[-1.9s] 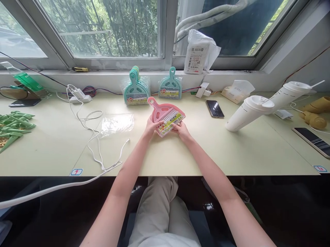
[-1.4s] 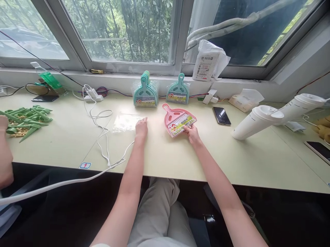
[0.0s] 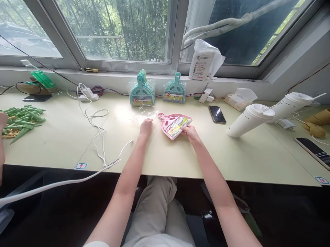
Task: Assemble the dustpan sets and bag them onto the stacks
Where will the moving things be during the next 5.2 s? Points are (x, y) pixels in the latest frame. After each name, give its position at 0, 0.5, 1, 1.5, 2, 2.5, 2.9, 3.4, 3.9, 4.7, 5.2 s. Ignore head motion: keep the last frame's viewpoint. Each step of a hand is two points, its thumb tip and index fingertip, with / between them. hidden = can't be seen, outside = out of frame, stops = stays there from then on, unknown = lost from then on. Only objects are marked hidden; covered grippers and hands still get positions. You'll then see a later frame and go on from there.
pink dustpan and brush set: (174, 126) (172, 124) (174, 120) (168, 119) (171, 117) (175, 115) (177, 113) (177, 113) (168, 115) (173, 118) (174, 116)
clear plastic bag: (146, 116) (153, 113) (163, 106) (159, 105) (167, 104) (173, 109) (177, 110) (178, 110) (170, 116) (174, 120) (174, 118)
left hand: (148, 124)/(153, 121) (153, 123)/(162, 113) (158, 118)/(155, 108) (150, 112)/(148, 104) (156, 114)/(152, 105) (172, 124)/(172, 114) (174, 124)/(174, 117) (173, 125)/(173, 118) (162, 121)/(164, 118) (168, 128)/(170, 124) (167, 125)/(165, 118)
right hand: (180, 127)/(180, 124) (177, 127)/(178, 123) (178, 124)/(180, 121) (175, 125)/(175, 122) (177, 124)/(177, 122) (180, 122)/(181, 120) (182, 122)/(182, 119) (181, 121)/(181, 120) (186, 126)/(185, 116) (187, 120)/(187, 115) (187, 121)/(188, 116)

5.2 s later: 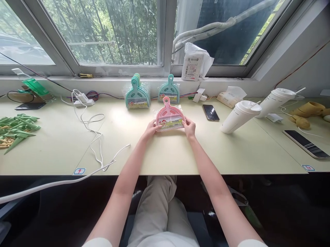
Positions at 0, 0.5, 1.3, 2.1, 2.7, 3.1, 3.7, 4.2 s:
pink dustpan and brush set: (169, 117) (151, 106) (133, 98) stops
clear plastic bag: (169, 119) (151, 108) (134, 100) stops
teal dustpan: (169, 90) (169, 90) (169, 90) (169, 90) (168, 92) (167, 93) (169, 107) (157, 120)
teal hand brush with blue bristles: (169, 91) (169, 91) (169, 91) (169, 91) (168, 93) (167, 93) (169, 108) (158, 119)
colorful label card: (172, 98) (172, 98) (172, 98) (172, 98) (168, 99) (166, 100) (168, 115) (161, 125)
clear plastic bag: (169, 93) (169, 93) (169, 93) (169, 93) (168, 94) (167, 95) (169, 110) (159, 123)
left hand: (163, 126)/(161, 120) (141, 115)/(140, 110) (126, 107)/(124, 103) (124, 106)/(120, 101) (116, 105)/(114, 101) (119, 106)/(121, 104) (148, 109)/(148, 106) (152, 121)/(151, 119)
right hand: (182, 121)/(183, 117) (162, 114)/(162, 111) (145, 105)/(146, 99) (147, 100)/(154, 95) (175, 101)/(178, 99) (177, 100)/(177, 100) (182, 112)/(181, 113) (167, 130)/(168, 134)

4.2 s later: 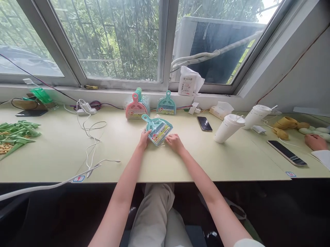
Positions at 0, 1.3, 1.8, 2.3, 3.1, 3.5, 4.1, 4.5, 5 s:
teal dustpan: (157, 129) (157, 127) (157, 127) (158, 126) (163, 128) (169, 129) (161, 130) (157, 131) (166, 136)
teal hand brush with blue bristles: (158, 128) (157, 127) (157, 127) (158, 126) (163, 127) (169, 129) (161, 130) (157, 132) (166, 138)
colorful label card: (160, 134) (161, 132) (161, 132) (161, 132) (167, 134) (174, 133) (168, 134) (200, 132) (200, 132)
clear plastic bag: (159, 132) (160, 130) (161, 131) (161, 130) (159, 125) (130, 123) (122, 128) stops
left hand: (153, 130)/(151, 128) (152, 128)/(152, 125) (152, 128)/(151, 125) (153, 128)/(151, 124) (152, 127)/(155, 126) (126, 127)/(126, 124) (154, 127)/(154, 128) (149, 126)/(150, 127) (161, 130)/(165, 129)
right hand: (166, 139)/(167, 142) (175, 134)/(174, 139) (175, 131)/(172, 133) (173, 130)/(174, 127) (169, 132)/(171, 130) (175, 131)/(177, 129) (169, 132)/(169, 134) (193, 125)/(183, 130) (171, 131)/(170, 134)

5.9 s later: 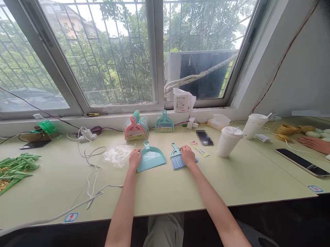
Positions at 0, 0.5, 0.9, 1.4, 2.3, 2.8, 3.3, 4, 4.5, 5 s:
teal dustpan: (151, 158) (151, 158) (151, 158) (151, 158) (172, 170) (175, 168) (176, 166) (179, 166) (176, 166) (175, 160)
teal hand brush with blue bristles: (178, 158) (180, 158) (179, 158) (178, 162) (175, 162) (175, 168) (177, 166) (180, 167) (176, 169) (173, 163)
left hand: (141, 152)/(142, 150) (138, 149)/(140, 146) (138, 149)/(141, 147) (142, 152)/(143, 151) (163, 158)/(160, 168) (158, 160)/(163, 157) (159, 160)/(163, 156) (161, 161)/(165, 161) (159, 157)/(162, 154) (169, 157)/(170, 152)
right hand: (183, 149)/(180, 150) (190, 147)/(186, 145) (185, 148)/(181, 147) (179, 155)/(179, 153) (172, 156)/(172, 155) (168, 162)/(167, 156) (169, 161)/(171, 161) (172, 162)/(172, 162) (169, 161)/(171, 161) (171, 152)/(171, 149)

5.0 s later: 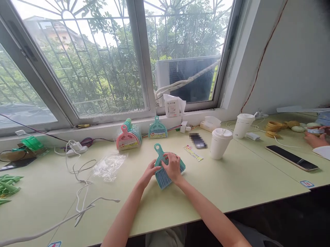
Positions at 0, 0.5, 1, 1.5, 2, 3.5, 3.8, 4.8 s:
teal dustpan: (168, 168) (147, 157) (144, 158) (146, 158) (151, 156) (163, 155) (165, 157) (158, 164)
teal hand brush with blue bristles: (166, 171) (148, 158) (145, 159) (146, 158) (150, 157) (163, 155) (165, 157) (158, 164)
colorful label card: (193, 152) (167, 157) (159, 165) (171, 154) (153, 161) (167, 156) (169, 157) (163, 166)
clear plastic bag: (109, 167) (109, 167) (109, 167) (109, 167) (109, 167) (140, 166) (138, 166) (137, 159)
left hand: (161, 166)/(162, 159) (140, 159)/(142, 157) (138, 159)/(140, 156) (140, 159)/(141, 158) (146, 157)/(147, 156) (144, 168)/(151, 166) (145, 167)/(151, 167) (142, 164)/(145, 156)
right hand: (163, 159)/(164, 156) (169, 161)/(166, 161) (161, 170)/(157, 166) (172, 153)/(172, 154) (152, 170)/(153, 158) (168, 159)/(167, 157) (171, 158)/(170, 157) (165, 164)/(163, 163)

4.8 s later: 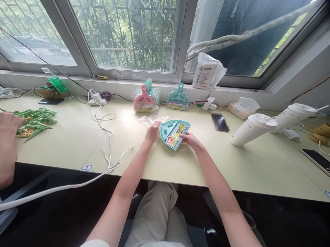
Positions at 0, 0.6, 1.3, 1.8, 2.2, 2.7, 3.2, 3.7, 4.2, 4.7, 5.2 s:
teal dustpan: (173, 132) (176, 125) (182, 120) (180, 122) (179, 118) (182, 118) (184, 116) (179, 120) (177, 121) stops
teal hand brush with blue bristles: (173, 132) (176, 125) (182, 120) (180, 122) (179, 119) (182, 118) (183, 118) (179, 121) (178, 122) stops
colorful label card: (177, 136) (177, 129) (183, 126) (180, 128) (180, 128) (183, 126) (185, 125) (180, 129) stops
clear plastic bag: (154, 122) (163, 116) (175, 110) (174, 109) (175, 108) (177, 112) (185, 112) (178, 116) (175, 117) stops
left hand: (157, 128)/(161, 122) (167, 127)/(167, 122) (172, 126)/(173, 123) (166, 122)/(170, 120) (170, 125)/(175, 124) (174, 129)/(176, 125) (175, 127)/(176, 119) (174, 129)/(170, 119) stops
right hand: (180, 134)/(178, 133) (178, 130)/(177, 129) (185, 127)/(185, 126) (183, 127)/(184, 126) (182, 127)/(182, 126) (184, 127)/(185, 125) (187, 126)/(187, 123) (189, 124)/(188, 125) (185, 127)/(187, 122) (182, 129)/(185, 123) (182, 128)/(184, 124)

